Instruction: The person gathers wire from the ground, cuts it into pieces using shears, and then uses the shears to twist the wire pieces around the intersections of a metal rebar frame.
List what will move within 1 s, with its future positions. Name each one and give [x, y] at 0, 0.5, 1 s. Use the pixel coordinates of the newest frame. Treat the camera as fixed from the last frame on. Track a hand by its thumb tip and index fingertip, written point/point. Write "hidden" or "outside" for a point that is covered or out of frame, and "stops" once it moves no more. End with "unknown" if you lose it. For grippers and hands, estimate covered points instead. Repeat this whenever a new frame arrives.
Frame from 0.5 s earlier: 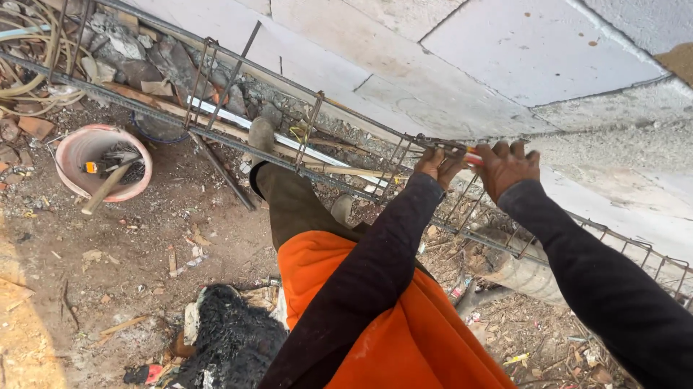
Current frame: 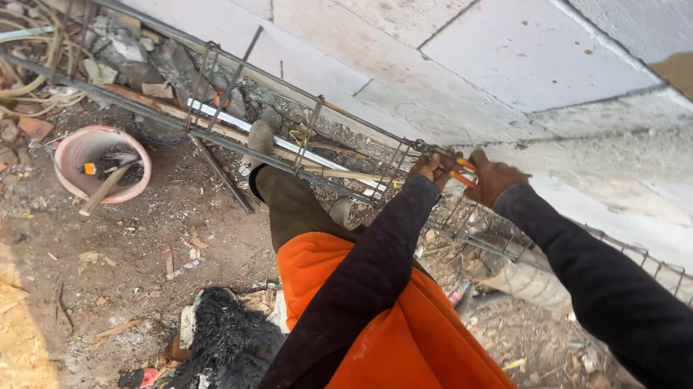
right hand: [460, 192]/[475, 167] [475, 166]/[481, 189] [474, 183]/[473, 172]

